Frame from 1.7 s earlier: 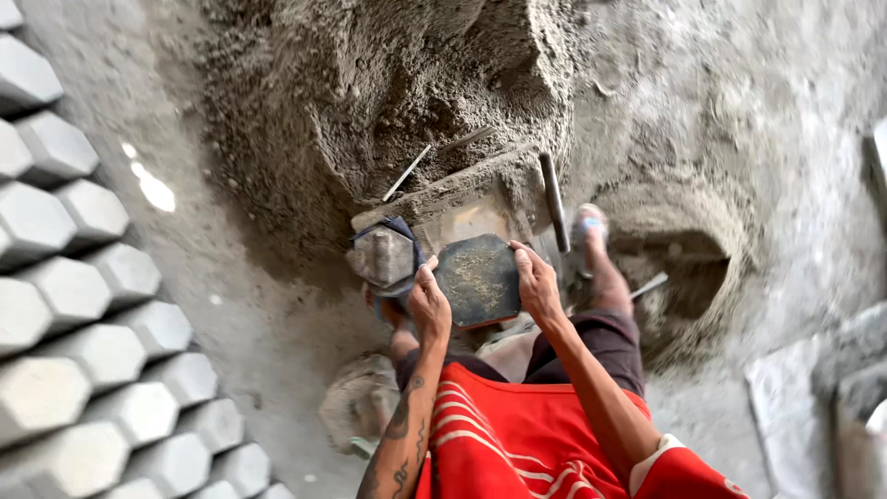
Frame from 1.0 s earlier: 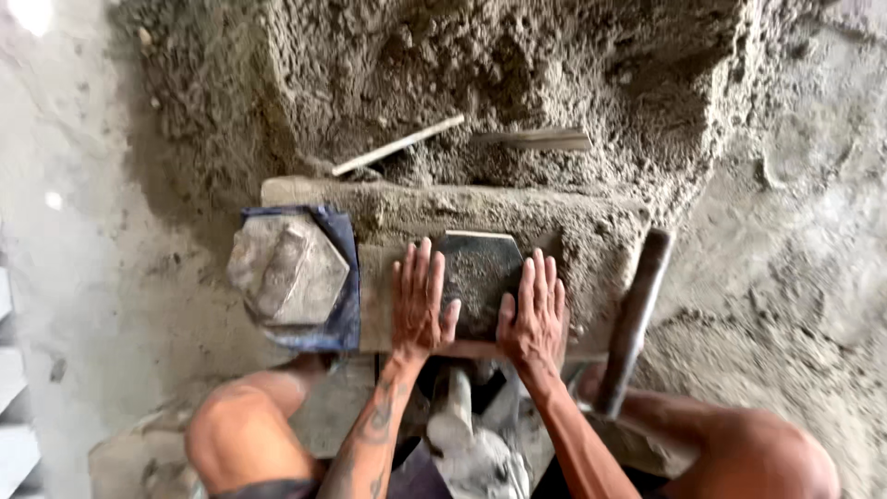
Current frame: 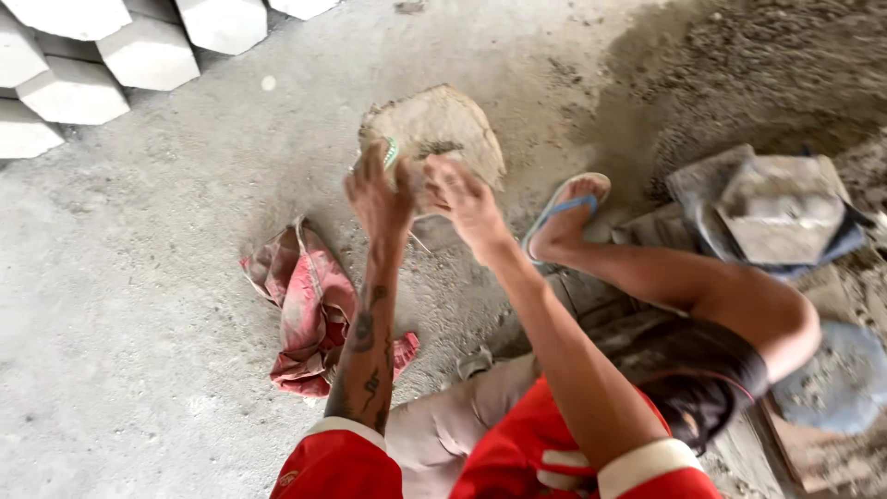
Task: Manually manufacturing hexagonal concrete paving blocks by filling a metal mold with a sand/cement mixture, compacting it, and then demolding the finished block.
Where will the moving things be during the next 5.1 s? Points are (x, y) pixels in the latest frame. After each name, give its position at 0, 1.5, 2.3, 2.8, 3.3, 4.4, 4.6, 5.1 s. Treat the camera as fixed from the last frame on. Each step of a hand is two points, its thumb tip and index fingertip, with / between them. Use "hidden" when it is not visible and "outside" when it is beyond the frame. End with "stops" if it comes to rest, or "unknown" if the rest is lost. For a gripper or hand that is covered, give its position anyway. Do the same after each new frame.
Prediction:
green scrub brush: (389, 152) (831, 383) outside (859, 431) (868, 373) (490, 248) (469, 226) (459, 218)
hexagonal press lid with orange-brown handle: (427, 180) (427, 180) (427, 180) (427, 180) (427, 180) (443, 198) (428, 174) (426, 155)
left hand: (418, 171)/(404, 142) (800, 408)/(864, 344) (776, 406)/(844, 331) (782, 400)/(858, 328) (790, 398)/(859, 321) (435, 208)/(432, 188) (419, 190)/(418, 167) (406, 178)/(393, 148)
right hand: (473, 172)/(459, 161) (834, 406)/(883, 408) (863, 381)/outside (812, 406)/(835, 406) (885, 388)/outside (499, 245)/(500, 253) (479, 229)/(479, 233) (466, 207)/(468, 218)

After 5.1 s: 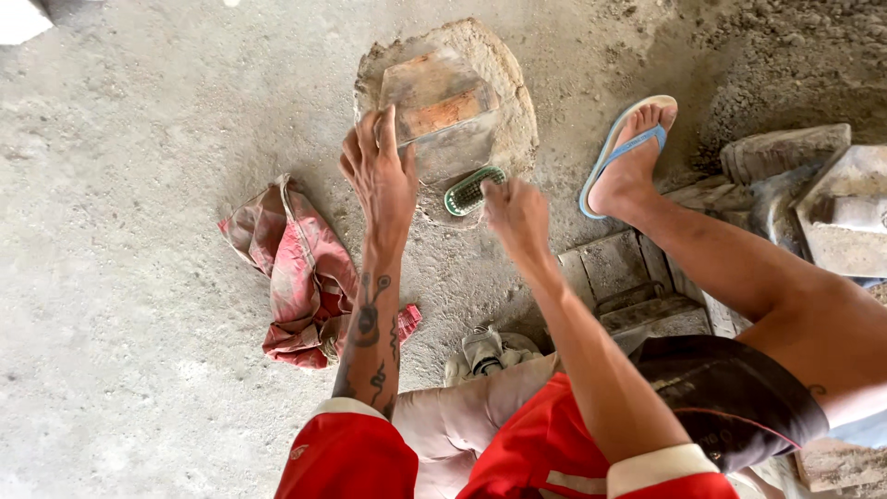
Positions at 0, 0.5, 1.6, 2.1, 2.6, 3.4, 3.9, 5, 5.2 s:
metal mold with hexagonal cavity and side handles: (658, 322) (658, 322) (631, 367) (633, 372) outside outside outside outside outside
left hand: (412, 142)/(397, 103) (550, 194)/(535, 145) (668, 277)/(641, 275) (678, 301)/(635, 289) outside/(826, 404) outside/(885, 299) outside outside outside
right hand: (485, 181)/(487, 193) (529, 172)/(514, 151) (682, 434)/(669, 436) (683, 440)/(664, 440) outside outside outside outside outside

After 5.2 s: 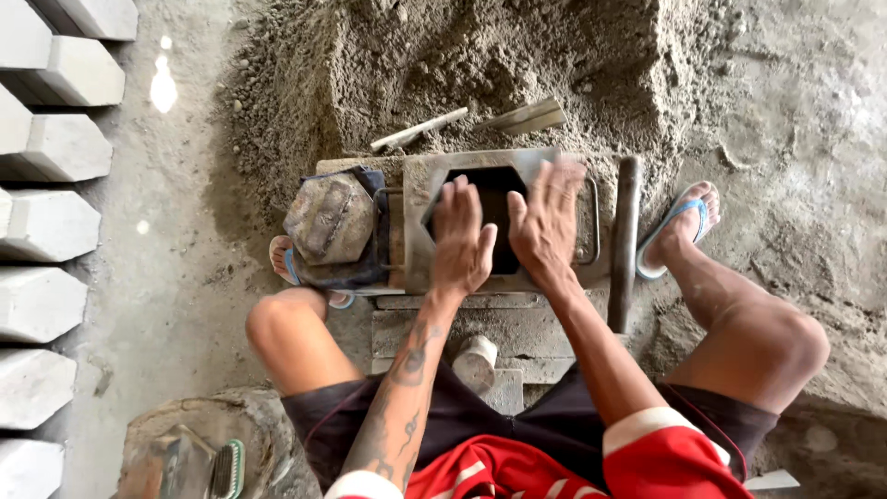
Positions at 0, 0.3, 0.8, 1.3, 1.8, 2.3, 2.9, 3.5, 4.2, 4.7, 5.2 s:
pale wooden scraper board: (419, 130) (419, 130) (419, 130) (419, 130) (409, 25) (425, 93) (439, 122) (440, 107) (458, 209) (451, 201) (418, 194)
darker wooden scraper board: (521, 119) (521, 119) (521, 119) (521, 119) (495, 5) (512, 69) (528, 132) (542, 99) (525, 146) (522, 167) (571, 127)
left hand: (490, 223)/(463, 183) (508, 237)/(472, 197) (478, 205)/(467, 165) (429, 142)/(432, 130) (401, 35)/(397, 36) (424, 97)/(423, 106) (451, 132)/(450, 135) (440, 153)/(426, 115) (451, 214)/(447, 202) (444, 229)/(434, 207) (421, 210)/(413, 203)
right hand: (512, 200)/(530, 164) (574, 228)/(574, 187) (565, 204)/(564, 169) (509, 154)/(507, 147) (535, 4)/(479, 0) (515, 65)/(509, 67) (505, 126)/(505, 106) (525, 161)/(545, 132) (539, 173)/(532, 169) (543, 190)/(535, 186) (564, 117)/(558, 114)

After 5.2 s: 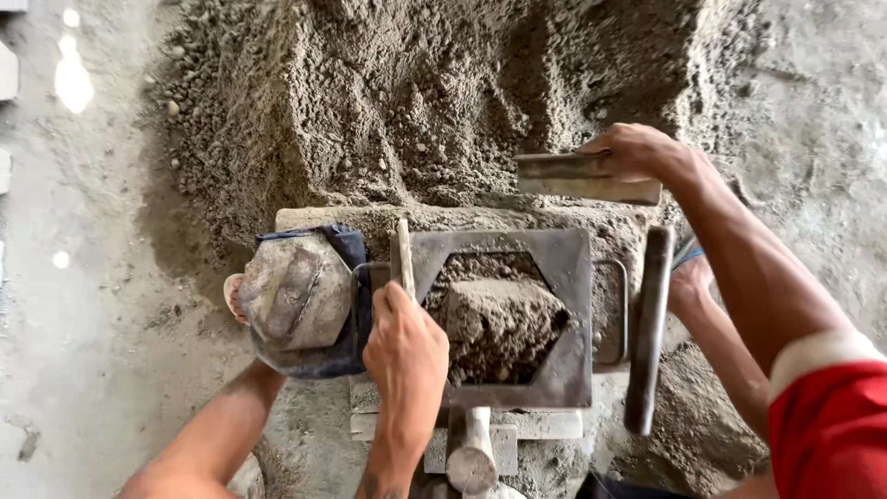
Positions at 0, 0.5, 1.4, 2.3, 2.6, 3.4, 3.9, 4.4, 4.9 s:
pale wooden scraper board: (403, 277) (402, 265) (396, 304) (453, 286) (410, 268) (412, 248) (471, 289) (418, 315) (448, 288)
darker wooden scraper board: (588, 177) (522, 180) (504, 280) (511, 343) (559, 266) (555, 180) (540, 244) (554, 263) (522, 378)
left hand: (409, 309)/(398, 293) (407, 291)/(392, 280) (410, 326)/(399, 306) (459, 287)/(482, 266) (411, 292)/(401, 266) (413, 275)/(406, 261) (453, 300)/(461, 279) (438, 315)/(417, 294) (462, 282)/(483, 263)
right hand: (582, 168)/(572, 159) (503, 178)/(482, 170) (528, 286)/(503, 274) (550, 336)/(549, 328) (585, 281)/(574, 276) (562, 176)/(547, 167) (571, 289)/(562, 275) (554, 314)/(536, 289) (561, 354)/(564, 359)

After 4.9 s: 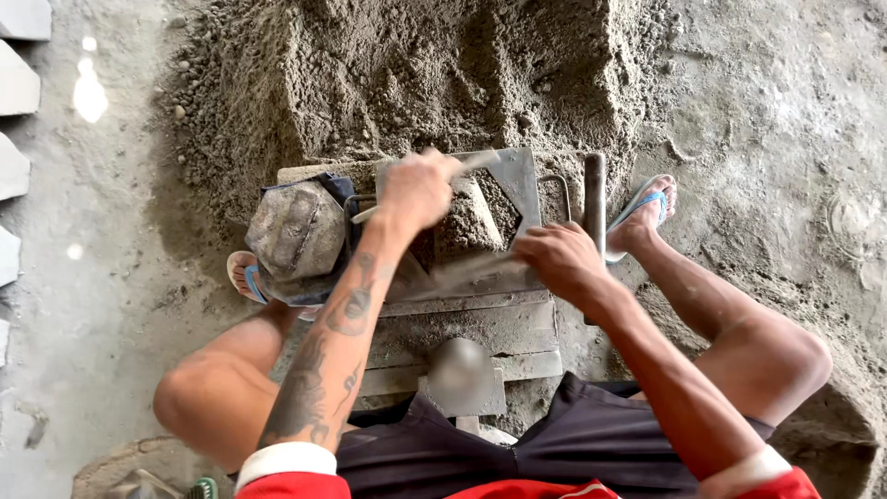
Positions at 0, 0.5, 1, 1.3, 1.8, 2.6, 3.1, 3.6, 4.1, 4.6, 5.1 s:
hexagonal press lid with orange-brown handle: (141, 487) (141, 487) (141, 487) (141, 487) (141, 487) (141, 487) (161, 494) (180, 472) (166, 451) (389, 251) (466, 225)
pale wooden scraper board: (427, 187) (380, 117) (381, 136) (386, 146) (383, 137) stops
darker wooden scraper board: (492, 263) (458, 175) (494, 124) (485, 131) (489, 120) stops
left hand: (437, 180)/(453, 170) (372, 129)/(378, 118) (390, 139)/(398, 130) (405, 150)/(401, 130) (519, 189)/(520, 144) (294, 385)/(253, 333) outside outside outside (382, 294)/(353, 261) (467, 235)/(460, 203)
right hand: (521, 240)/(525, 247) (493, 187)/(496, 191) (505, 115)/(511, 122) (499, 129)/(494, 121) (546, 131)/(480, 133) (248, 322)/(215, 339) outside (154, 484)/(123, 491) (134, 481)/(85, 476) (381, 295)/(365, 249) (483, 182)/(494, 207)

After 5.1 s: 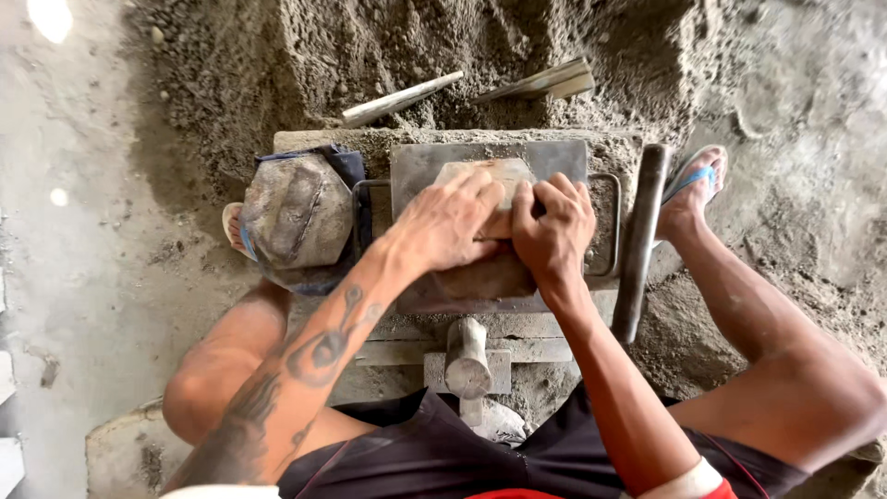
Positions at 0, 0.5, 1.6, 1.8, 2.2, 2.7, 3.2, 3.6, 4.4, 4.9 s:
hexagonal press lid with orange-brown handle: (492, 215) (488, 205) (475, 289) (471, 283) (450, 293) (461, 294) (468, 278) (476, 277) (485, 280) (489, 273)
dark cylindrical tamping club: (639, 244) (639, 244) (603, 309) (637, 282) (486, 266) (483, 318) (517, 327) (538, 329) (506, 307) (605, 282)
left hand: (497, 249)/(492, 209) (494, 224)/(488, 221) (461, 279)/(449, 180) (456, 278)/(444, 180) (453, 284)/(442, 186) (445, 288)/(439, 189) (448, 281)/(442, 185) (448, 280)/(441, 185) (451, 274)/(445, 184) (467, 263)/(454, 177)
right hand: (524, 186)/(533, 215) (527, 204)/(532, 229) (597, 428)/(538, 442) (589, 372)/(514, 389) (497, 298)/(479, 358) (484, 333)/(480, 384) (518, 336)/(508, 389) (541, 330)/(529, 382) (517, 296)/(498, 345) (613, 279)/(584, 315)

